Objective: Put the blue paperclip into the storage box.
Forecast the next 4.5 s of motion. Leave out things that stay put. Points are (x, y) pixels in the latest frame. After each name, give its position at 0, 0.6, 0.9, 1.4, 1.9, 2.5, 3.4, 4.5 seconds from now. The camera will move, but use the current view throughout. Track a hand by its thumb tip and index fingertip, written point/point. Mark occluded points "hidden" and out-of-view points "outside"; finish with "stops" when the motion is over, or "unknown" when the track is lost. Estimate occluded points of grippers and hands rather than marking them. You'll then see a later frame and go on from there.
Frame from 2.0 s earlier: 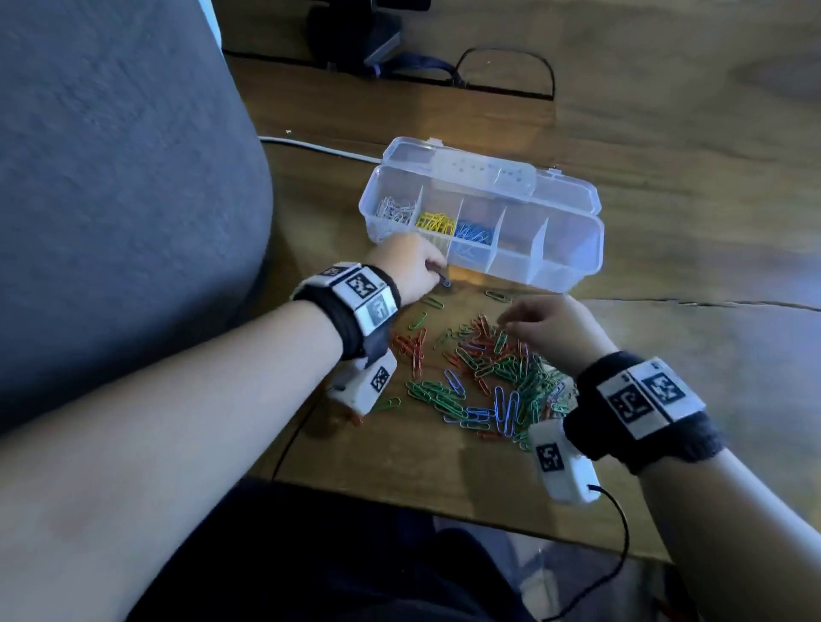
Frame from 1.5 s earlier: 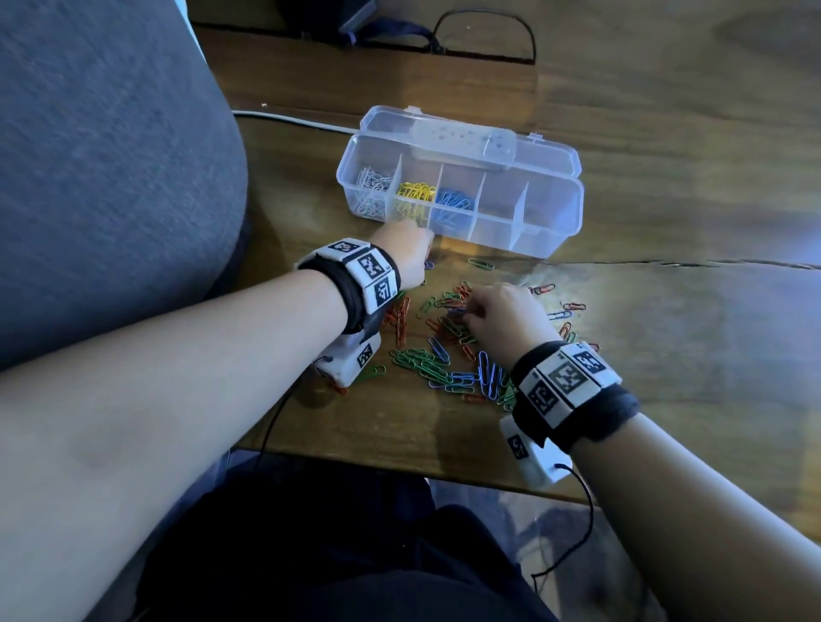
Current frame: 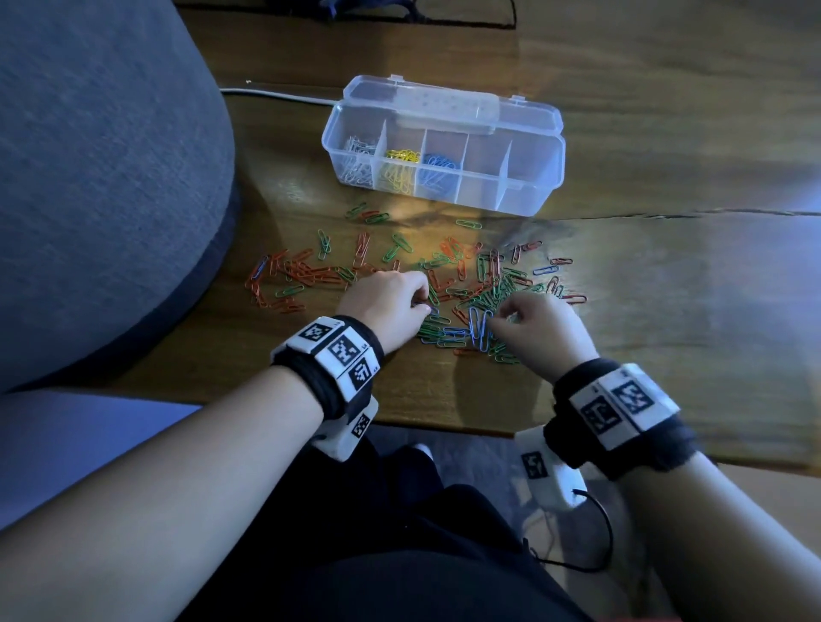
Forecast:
bunch of blue paperclips: hidden hidden (416, 297) hidden hidden (413, 185) hidden hidden
bunch of blue paperclips: (478, 327) (510, 299) (518, 303) (519, 300) (520, 298) (505, 210) (532, 329) (547, 338)
left hand: (428, 298)/(425, 297) (415, 300)/(409, 301) (411, 303)/(419, 291) (450, 324)/(448, 323) (444, 317)/(441, 323) (415, 181)/(426, 184) (422, 230)/(430, 236) (441, 320)/(440, 326)
right hand: (494, 317)/(496, 324) (499, 302)/(510, 308) (513, 313)/(511, 298) (480, 327)/(483, 331) (509, 314)/(527, 306) (487, 185)/(480, 190) (488, 249)/(479, 255) (532, 343)/(537, 332)

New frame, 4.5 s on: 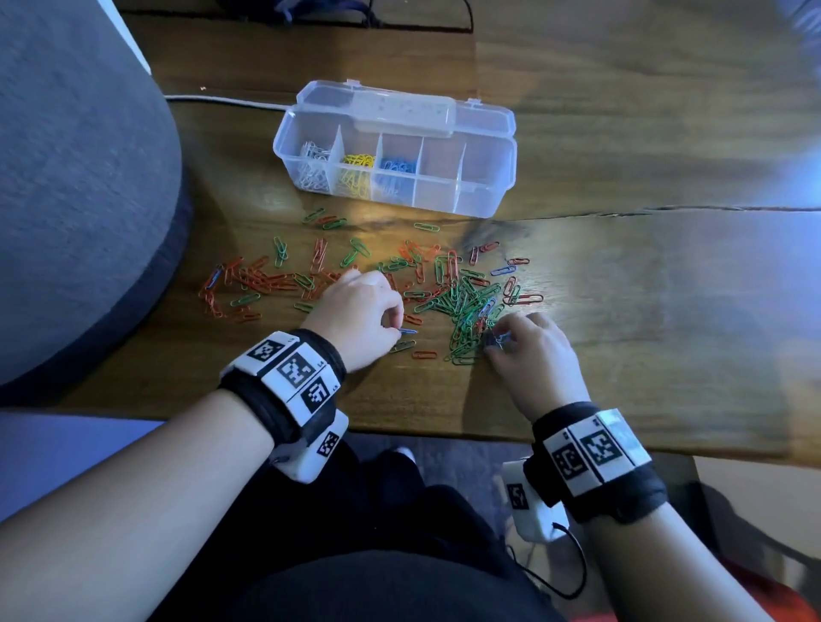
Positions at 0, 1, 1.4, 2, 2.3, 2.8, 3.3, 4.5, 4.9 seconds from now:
bunch of blue paperclips: hidden hidden hidden (427, 263) (428, 281) (431, 309) (421, 301) (426, 295) (361, 246)
bunch of blue paperclips: (500, 339) (550, 299) (572, 281) (526, 332) (553, 319) (566, 339) (511, 341) (548, 307) (502, 292)
left hand: (398, 324)/(397, 330) (471, 301)/(464, 303) (463, 299)/(467, 308) (436, 277)/(440, 288) (438, 290)/(447, 308) (441, 309)/(440, 318) (420, 303)/(409, 320) (435, 282)/(427, 296) (365, 231)/(383, 238)
right hand: (490, 343)/(496, 332) (518, 269)/(509, 264) (573, 291)/(562, 284) (529, 336)/(533, 344) (541, 331)/(552, 336) (559, 355)/(561, 342) (502, 350)/(512, 353) (531, 291)/(541, 305) (491, 258)/(480, 267)

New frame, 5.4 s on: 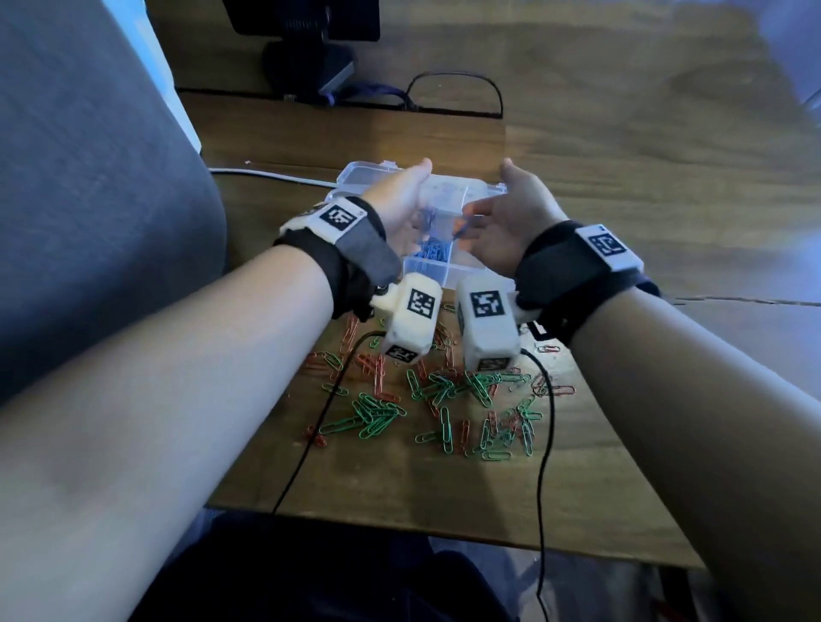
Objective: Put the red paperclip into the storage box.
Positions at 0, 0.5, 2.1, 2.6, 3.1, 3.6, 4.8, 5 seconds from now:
single blue paperclip: (245, 352) (245, 352) (245, 352) (241, 347) (339, 296) (439, 244) hidden hidden
bunch of red paperclips: hidden hidden hidden hidden hidden (379, 369) (375, 361) (363, 358)
left hand: (432, 156)/(444, 199) (373, 291)/(384, 294) (233, 418)/(243, 385) unknown
right hand: (496, 159)/(449, 208) (475, 313)/(470, 326) (325, 392)/(315, 379) (253, 354)/(238, 340) unknown

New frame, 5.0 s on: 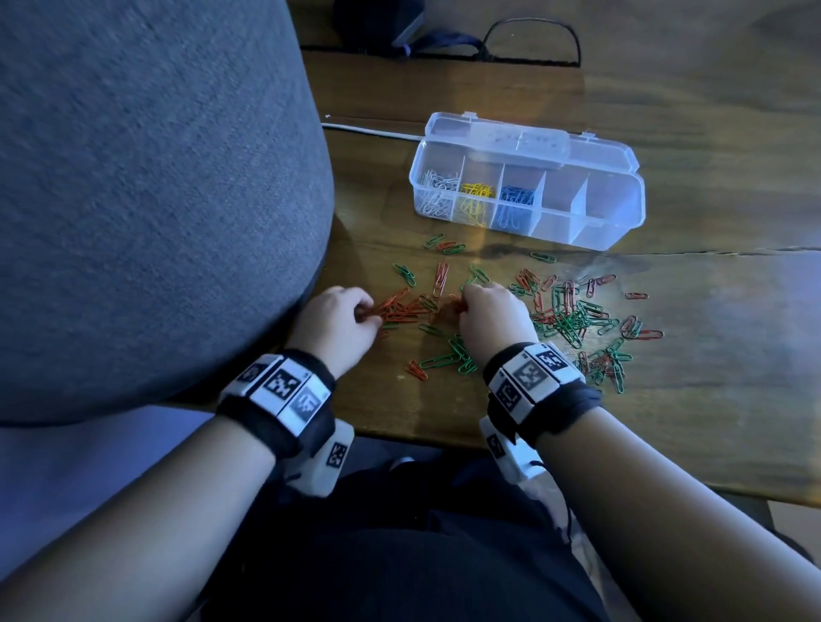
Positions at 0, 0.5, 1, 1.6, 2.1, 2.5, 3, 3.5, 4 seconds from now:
bunch of red paperclips: (382, 308) (392, 298) (392, 274) (373, 306) (401, 284) (515, 204) (556, 205) stops
bunch of red paperclips: (453, 303) (501, 296) hidden hidden (525, 280) (625, 226) (567, 203) hidden hidden
left hand: (379, 313)/(373, 301) (387, 287)/(385, 290) (391, 273)/(392, 272) (365, 292)/(379, 284) (418, 248)/(420, 258) (546, 164)/(556, 180) (572, 119)/(567, 155) (391, 254)/(392, 254) (386, 247)/(383, 231)
right hand: (474, 309)/(467, 307) (498, 303)/(494, 280) (476, 277)/(484, 281) (438, 273)/(447, 278) (530, 271)/(532, 270) (632, 200)/(615, 202) (623, 149)/(596, 180) (512, 257)/(502, 260) (461, 242)/(456, 240)

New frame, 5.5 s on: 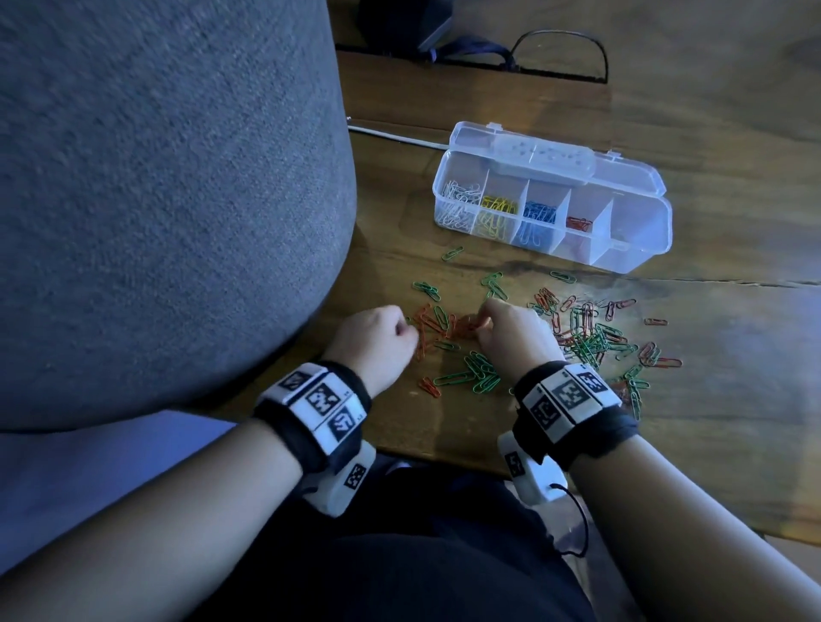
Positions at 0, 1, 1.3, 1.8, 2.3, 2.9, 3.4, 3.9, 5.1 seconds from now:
bunch of red paperclips: (418, 337) (393, 328) (392, 333) (467, 272) (585, 212) (590, 222) hidden hidden hidden
bunch of red paperclips: (467, 326) (457, 325) (458, 324) (572, 304) (625, 213) (590, 222) hidden hidden hidden
bunch of red paperclips: hidden hidden hidden hidden hidden hidden hidden (490, 315) (452, 333)
left hand: (411, 320)/(405, 338) (388, 326)/(401, 309) (400, 300)/(399, 316) (471, 255)/(491, 258) (615, 149)/(608, 194) (499, 265)/(504, 269) (393, 309)/(399, 300) (402, 313)/(397, 315) (392, 302)/(386, 300)
right hand: (486, 322)/(481, 319) (456, 326)/(474, 322) (466, 326)/(472, 329) (577, 284)/(578, 286) (655, 158)/(615, 197) (576, 299)/(563, 307) (545, 302)/(537, 300) (490, 324)/(487, 315) (448, 322)/(462, 324)

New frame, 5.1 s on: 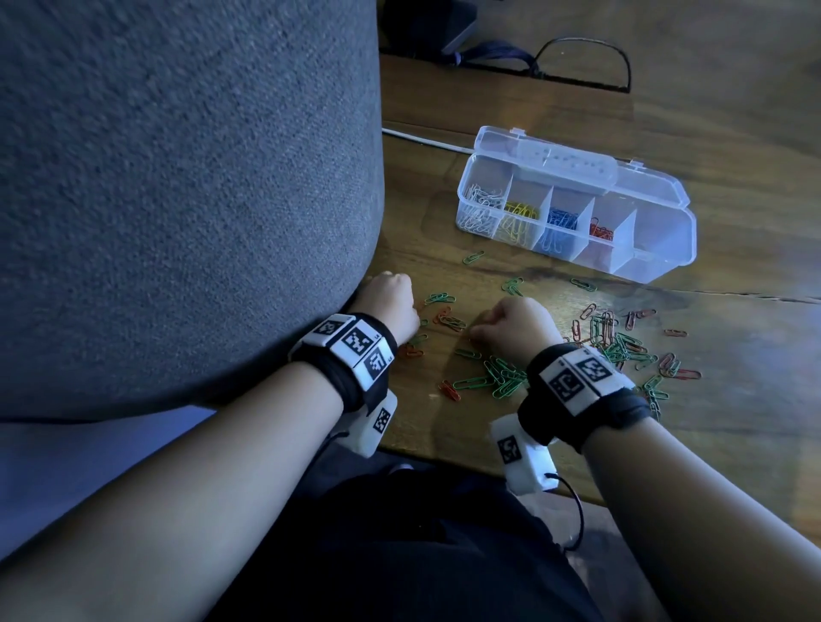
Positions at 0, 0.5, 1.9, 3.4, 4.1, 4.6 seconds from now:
bunch of red paperclips: hidden hidden (381, 338) (518, 270) (608, 230) (608, 230)
bunch of red paperclips: (472, 336) (485, 332) (478, 319) (659, 283) (608, 230) (608, 230)
left hand: (413, 303)/(406, 301) (358, 348)/(370, 346) (376, 329)/(392, 330) (538, 246)/(549, 257) (604, 165)/(612, 191) (405, 331)/(405, 331)
right hand: (468, 325)/(482, 327) (482, 335)/(486, 342) (471, 300)/(472, 314) (669, 254)/(654, 258) (679, 185)/(647, 203) (511, 383)/(502, 378)

